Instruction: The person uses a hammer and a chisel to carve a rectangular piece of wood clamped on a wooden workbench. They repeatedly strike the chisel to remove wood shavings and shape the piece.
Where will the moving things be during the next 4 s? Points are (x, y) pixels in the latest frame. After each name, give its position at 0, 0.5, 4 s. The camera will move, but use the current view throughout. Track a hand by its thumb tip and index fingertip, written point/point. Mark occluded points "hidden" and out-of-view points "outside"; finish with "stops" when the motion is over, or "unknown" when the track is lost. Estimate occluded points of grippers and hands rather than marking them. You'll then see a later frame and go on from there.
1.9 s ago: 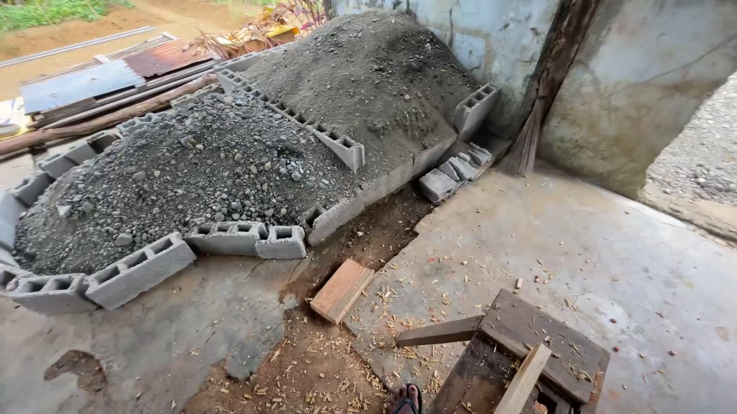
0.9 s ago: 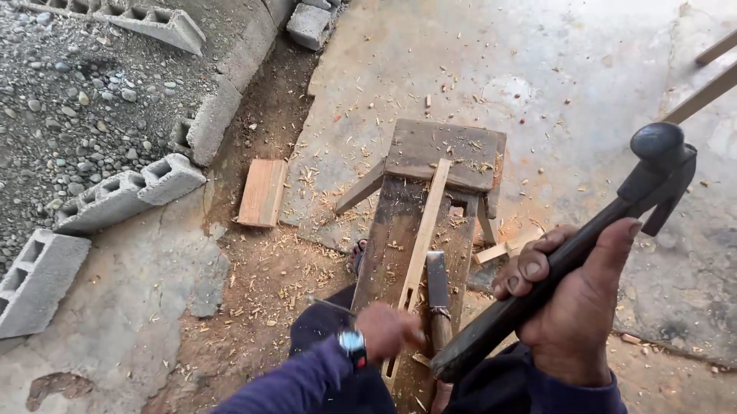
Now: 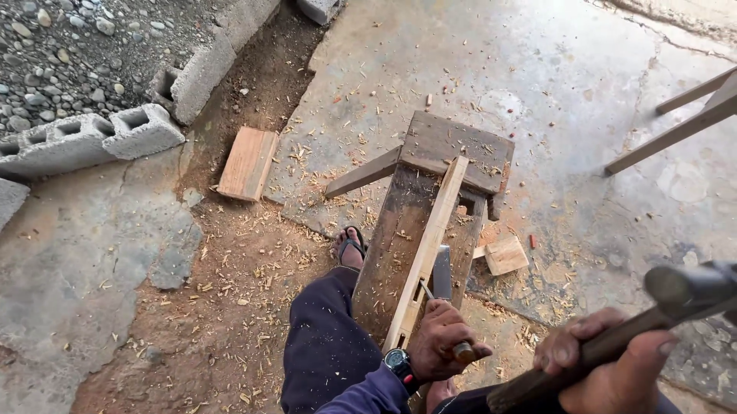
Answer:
black claw hammer: (622, 337) (475, 338) hidden
narrow chisel with reddish wooden handle: (447, 324) (433, 312) (450, 322)
left hand: (491, 354)/(469, 344) (466, 330)/(459, 316) (474, 327)/(462, 328)
right hand: (669, 350)/(586, 345) (453, 376)/(457, 356) unknown

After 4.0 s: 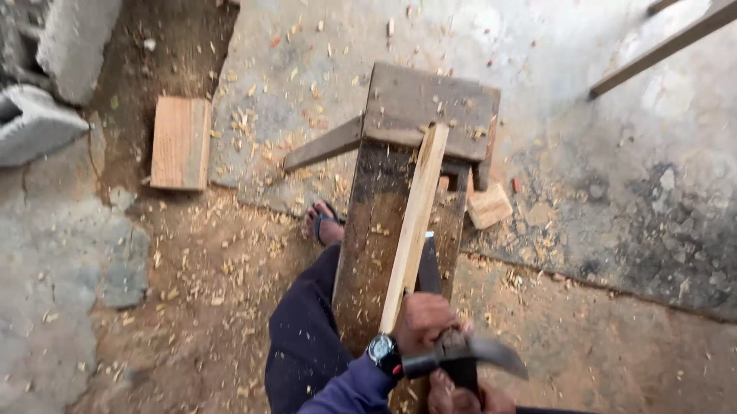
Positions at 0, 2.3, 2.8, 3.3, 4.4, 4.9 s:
narrow chisel with reddish wooden handle: (435, 324) (445, 338) (433, 326) (416, 356) (446, 353) (447, 354)
left hand: (462, 329)/(449, 329) (479, 354)/(467, 355) (469, 345)/(462, 342) (436, 384)/(427, 374) (479, 374)/(463, 372) (479, 370)/(467, 367)

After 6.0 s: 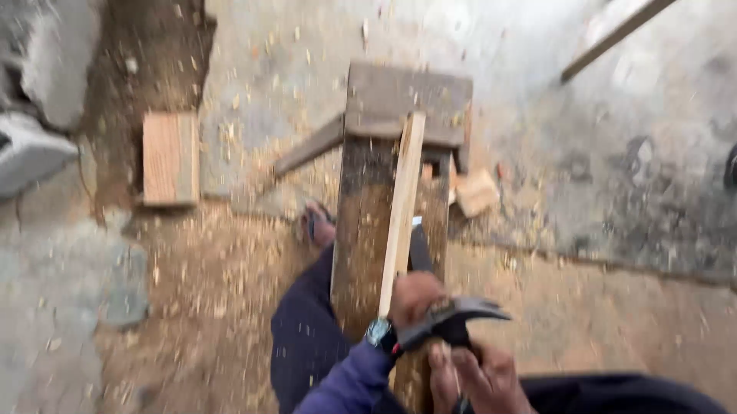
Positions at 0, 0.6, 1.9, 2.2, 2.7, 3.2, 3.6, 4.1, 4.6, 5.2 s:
black claw hammer: (455, 334) (647, 284) (682, 220) (659, 226) (615, 241) (598, 217) (595, 208) (584, 228) (578, 223) (585, 227)
narrow chisel with reddish wooden handle: (424, 301) (415, 317) (414, 233) (413, 206) (399, 221) (390, 193) (393, 189) (392, 184) (386, 184) (410, 141)
left hand: (455, 300)/(443, 298) (448, 320)/(424, 322) (459, 215)/(429, 211) (443, 199)/(425, 198) (432, 205)/(408, 213) (418, 185)/(402, 201) (427, 180)/(408, 197) (425, 176)/(409, 188) (413, 179)/(400, 190) (455, 143)/(433, 129)
right hand: (459, 372)/(459, 367) (716, 261)/(608, 297) outside/(617, 238) outside/(616, 244) (730, 213)/(598, 240) (695, 188)/(577, 229) (675, 189)/(562, 222) (680, 189)/(563, 230) (662, 191)/(554, 234) (676, 201)/(562, 233)

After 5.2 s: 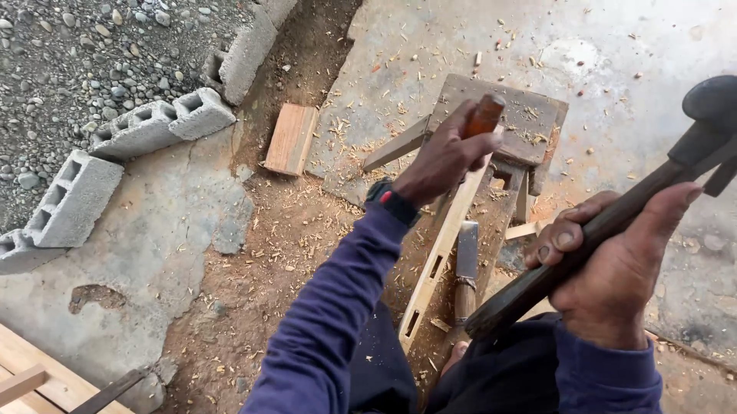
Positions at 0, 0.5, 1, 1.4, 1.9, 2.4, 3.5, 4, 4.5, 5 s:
black claw hammer: (610, 221) (591, 278) (467, 368) (415, 395) (415, 409) (415, 407) outside (447, 410) (442, 398) (467, 375)
narrow chisel with reddish wooden handle: (472, 138) (435, 287) (435, 317) (429, 329) (430, 335) (427, 321) (431, 317) (434, 323) (435, 322) (437, 314)
left hand: (509, 142)/(497, 134) (474, 289)/(462, 277) (445, 354)/(443, 343) (432, 367)/(434, 347) (432, 366)/(439, 350) (443, 357)/(429, 336) (458, 344)/(443, 330) (453, 356)/(439, 341) (453, 350)/(440, 336) (454, 342)/(442, 330)
right hand: (701, 200)/(591, 229) (639, 277)/(562, 278) (475, 391)/(452, 380) (450, 376)/(437, 370) (420, 411)/(414, 407) outside/(409, 407) outside outside (431, 411)/(454, 400) (437, 401)/(458, 386)

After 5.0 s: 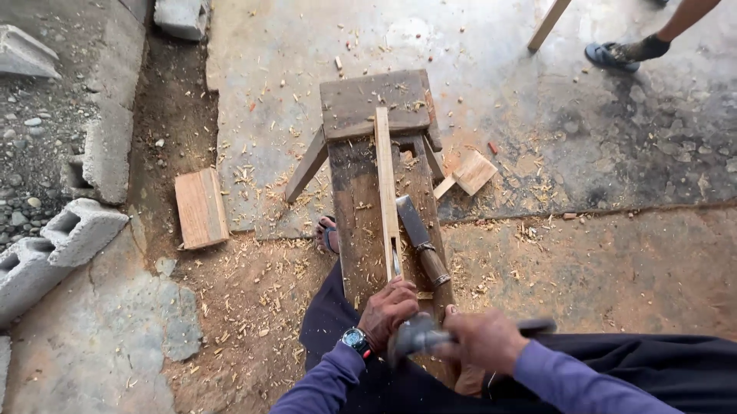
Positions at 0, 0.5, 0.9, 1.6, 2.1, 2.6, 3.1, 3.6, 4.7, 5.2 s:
black claw hammer: (451, 336) (445, 357) (447, 331) (482, 374) (465, 353) (452, 369) (458, 346) (460, 380) (442, 382) (445, 332)
narrow chisel with reddish wooden handle: (401, 299) (400, 294) (388, 246) (421, 300) (415, 306) (410, 305) (407, 297) (409, 308) (400, 305) (397, 295)
left hand: (426, 314)/(412, 310) (425, 309)/(411, 304) (414, 252)/(401, 254) (454, 311)/(434, 309) (444, 319)/(427, 319) (436, 321)/(419, 320) (429, 298)/(415, 299) (441, 317)/(418, 311) (422, 322)/(408, 316) (422, 311)/(409, 306)
right hand: (439, 374)/(450, 350) (441, 376)/(453, 349) (436, 351)/(451, 336) (470, 405)/(490, 373) (460, 382)/(468, 353) (451, 387)/(459, 360) (446, 360)/(458, 331) (448, 393)/(440, 372) (438, 387)/(448, 372) (435, 357)/(452, 341)

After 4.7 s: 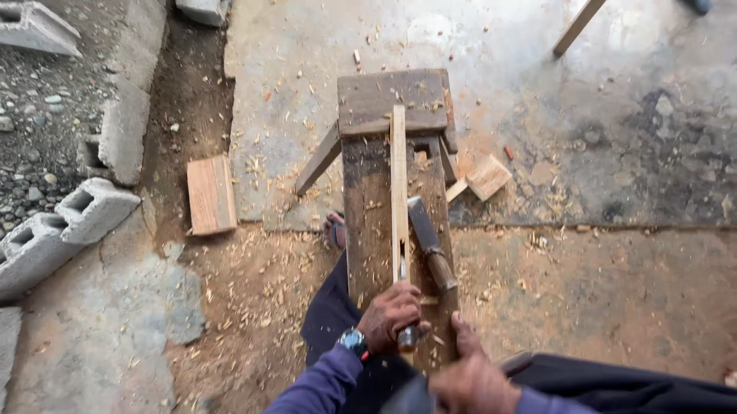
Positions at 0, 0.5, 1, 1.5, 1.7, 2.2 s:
black claw hammer: (443, 391) (449, 340) (449, 365) (463, 390) (471, 392) (471, 400)
narrow chisel with reddish wooden handle: (405, 310) (403, 300) (399, 285) (416, 302) (419, 307) (412, 318)
left hand: (427, 329)/(413, 322) (428, 318)/(414, 312) (428, 278)/(406, 278) (450, 316)/(426, 317) (453, 317)/(430, 316) (444, 330)/(424, 327)
right hand: (439, 395)/(449, 381) (438, 364)/(455, 349) (442, 376)/(461, 358) (455, 412)/(462, 390) outside/(470, 390) (455, 395)/(467, 389)

